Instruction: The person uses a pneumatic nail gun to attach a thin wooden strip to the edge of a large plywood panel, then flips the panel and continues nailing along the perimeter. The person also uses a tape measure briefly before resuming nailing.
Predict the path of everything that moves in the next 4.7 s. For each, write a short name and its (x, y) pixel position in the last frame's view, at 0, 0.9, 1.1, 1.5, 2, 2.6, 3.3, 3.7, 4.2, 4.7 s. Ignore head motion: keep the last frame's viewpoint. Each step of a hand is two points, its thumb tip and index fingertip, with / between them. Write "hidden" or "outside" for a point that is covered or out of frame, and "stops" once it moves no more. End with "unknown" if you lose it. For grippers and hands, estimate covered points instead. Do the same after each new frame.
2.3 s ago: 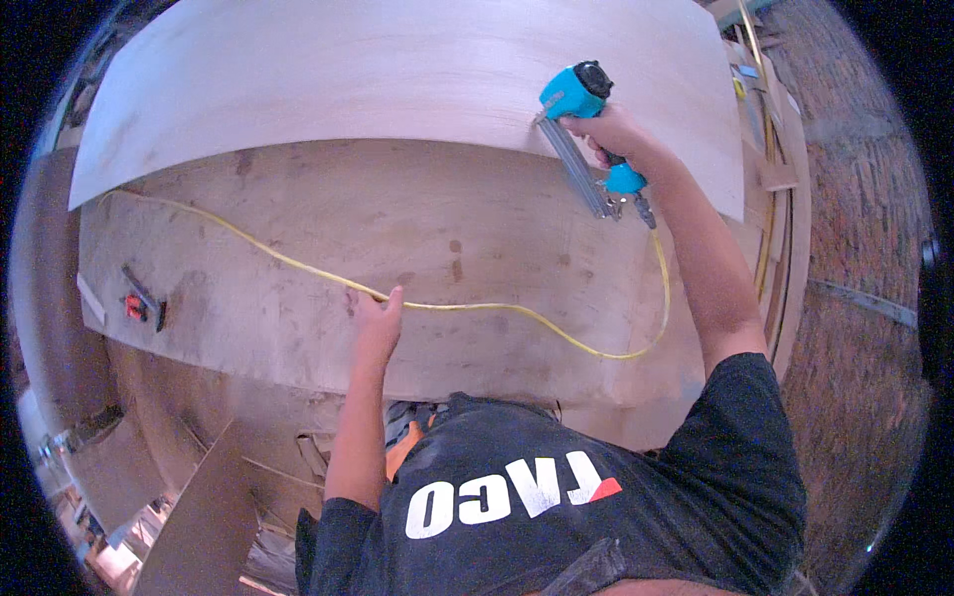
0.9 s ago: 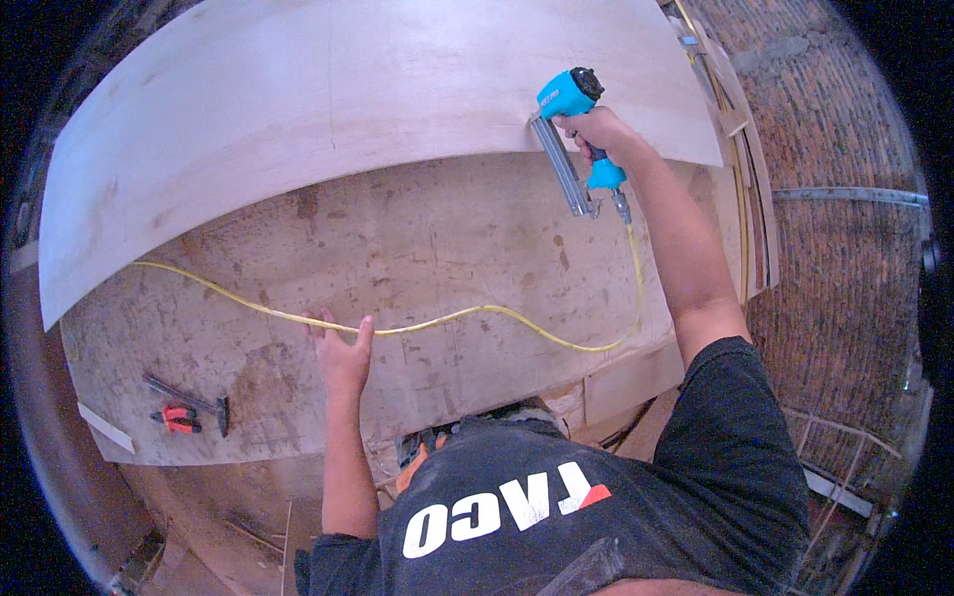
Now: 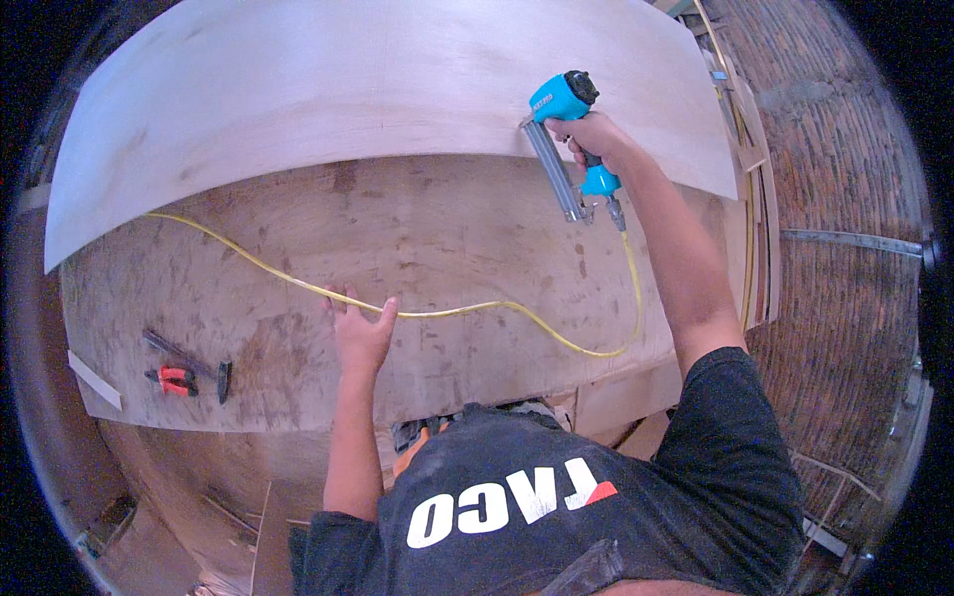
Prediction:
teal pneumatic nail gun: (569, 137) (479, 102) (480, 98) (443, 90) (438, 84) (392, 84) (358, 78) (352, 80) (346, 84) (410, 95)
yellow air hose: (432, 314) (373, 303) (375, 306) (366, 307) (368, 303) (364, 304) (353, 298) (355, 291) (324, 278) (255, 256)
left hand: (392, 303)/(343, 290) (328, 295)/(283, 288) (332, 301)/(289, 292) (328, 300)/(288, 289) (335, 297)/(292, 284) (340, 295)/(301, 283) (331, 292)/(294, 276) (334, 288)/(298, 272) (296, 274)/(271, 271) (172, 259)/(175, 270)
right hand: (545, 127)/(560, 139) (450, 96)/(471, 106) (450, 95)/(472, 102) (414, 87)/(437, 94) (408, 87)/(433, 89) (364, 88)/(389, 90) (332, 85)/(355, 84) (324, 88)/(347, 86) (314, 88)/(336, 85) (384, 89)/(401, 96)

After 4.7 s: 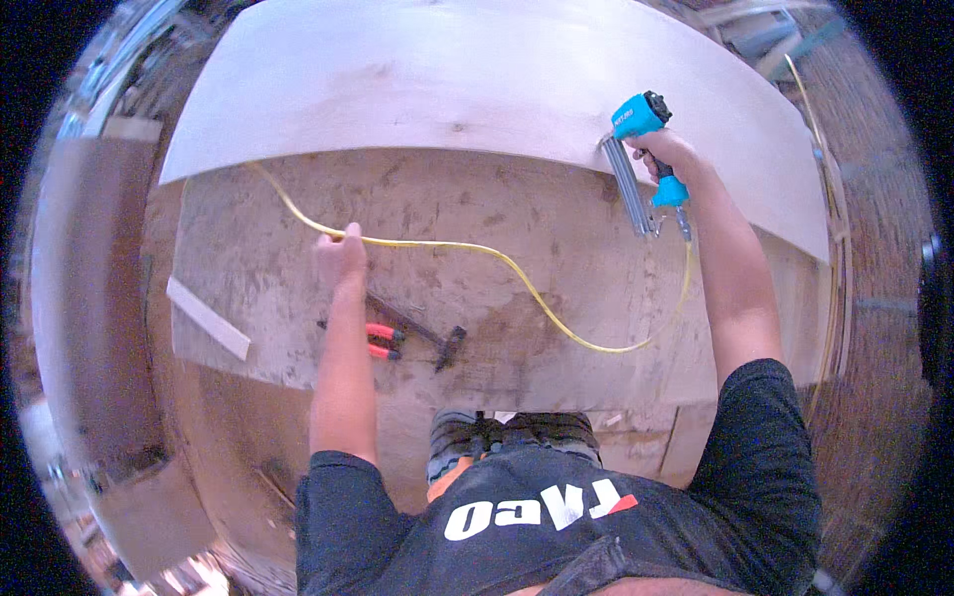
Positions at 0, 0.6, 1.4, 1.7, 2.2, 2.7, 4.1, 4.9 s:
teal pneumatic nail gun: (644, 155) (652, 165) (607, 146) (605, 144) (577, 132) (538, 121) (483, 109) (429, 99)
yellow air hose: (455, 246) (451, 242) (440, 246) (441, 244) (435, 242) (431, 242) (425, 238) (417, 231)
left hand: (348, 225)/(340, 237) (338, 211)/(315, 215) (334, 210)/(307, 216) (336, 210)/(308, 215) (339, 209)/(310, 214) (342, 213)/(316, 218) (355, 215)/(331, 218) (363, 213)/(343, 216)
right hand: (623, 140)/(635, 151) (631, 151)/(646, 165) (583, 137)/(598, 150) (582, 137)/(601, 149) (552, 126)/(572, 140) (512, 117)/(536, 128) (457, 114)/(485, 118) (404, 108)/(431, 107)

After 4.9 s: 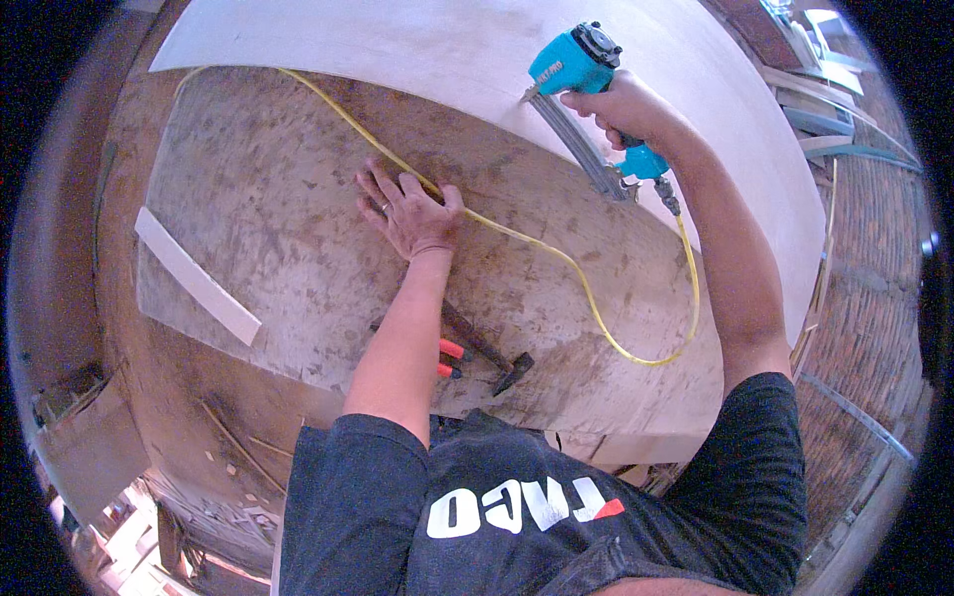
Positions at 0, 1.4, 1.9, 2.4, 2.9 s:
teal pneumatic nail gun: (590, 104) (605, 99) (545, 60) (535, 52) (515, 33)
yellow air hose: (499, 228) (388, 170) (355, 174) stops
left hand: (440, 187)/(410, 181) (276, 127)/(261, 128) (261, 114)/(235, 106) stops
right hand: (559, 101)/(584, 112) (572, 79)/(597, 101) (518, 40)/(545, 65) (496, 38)/(527, 58) (478, 19)/(513, 39)

